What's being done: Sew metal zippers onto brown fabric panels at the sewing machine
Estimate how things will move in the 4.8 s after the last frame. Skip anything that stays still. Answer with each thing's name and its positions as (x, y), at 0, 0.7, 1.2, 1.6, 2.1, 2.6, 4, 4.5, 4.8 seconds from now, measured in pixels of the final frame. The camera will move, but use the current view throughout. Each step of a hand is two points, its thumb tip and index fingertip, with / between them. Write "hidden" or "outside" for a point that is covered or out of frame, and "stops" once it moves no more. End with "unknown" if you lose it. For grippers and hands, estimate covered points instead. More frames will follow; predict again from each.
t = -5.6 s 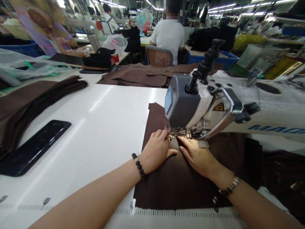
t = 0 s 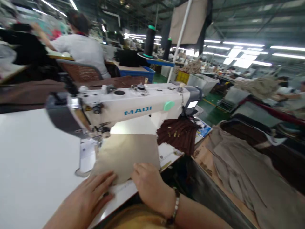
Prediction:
beige pocket lining piece: (129, 153) (128, 154) (129, 152) (127, 154) (126, 163) (122, 169) (122, 167) (123, 161) (122, 155)
right hand: (135, 180)/(134, 180) (135, 165)/(139, 172) (134, 168)/(138, 173) (115, 176)/(101, 171) (107, 170)/(99, 162) (106, 165)/(98, 157) (162, 140)/(159, 140) (111, 194)/(100, 201) (110, 176)/(97, 184)

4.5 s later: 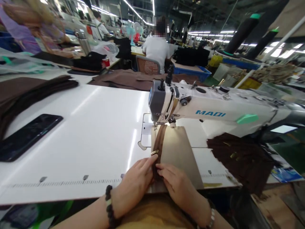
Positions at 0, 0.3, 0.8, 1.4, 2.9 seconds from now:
beige pocket lining piece: (177, 153) (176, 147) (175, 153) (180, 161) (180, 153)
brown metal zipper: (158, 149) (156, 153) (156, 155) (160, 170) (161, 161)
left hand: (153, 171)/(158, 167) (153, 177)/(154, 179) (153, 178)/(153, 178) (156, 200)/(157, 199) (156, 146)/(159, 137)
right hand: (165, 175)/(156, 175) (165, 160)/(154, 159) (158, 145)/(157, 141) (162, 156)/(157, 145) (162, 150)/(156, 140)

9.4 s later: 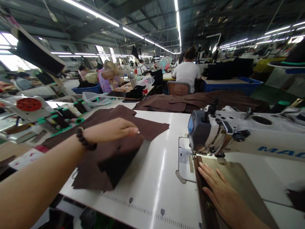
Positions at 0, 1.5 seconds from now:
beige pocket lining piece: (234, 188) (240, 214)
brown metal zipper: (205, 197) (211, 225)
right hand: (205, 187)/(198, 170) (214, 193)/(198, 169)

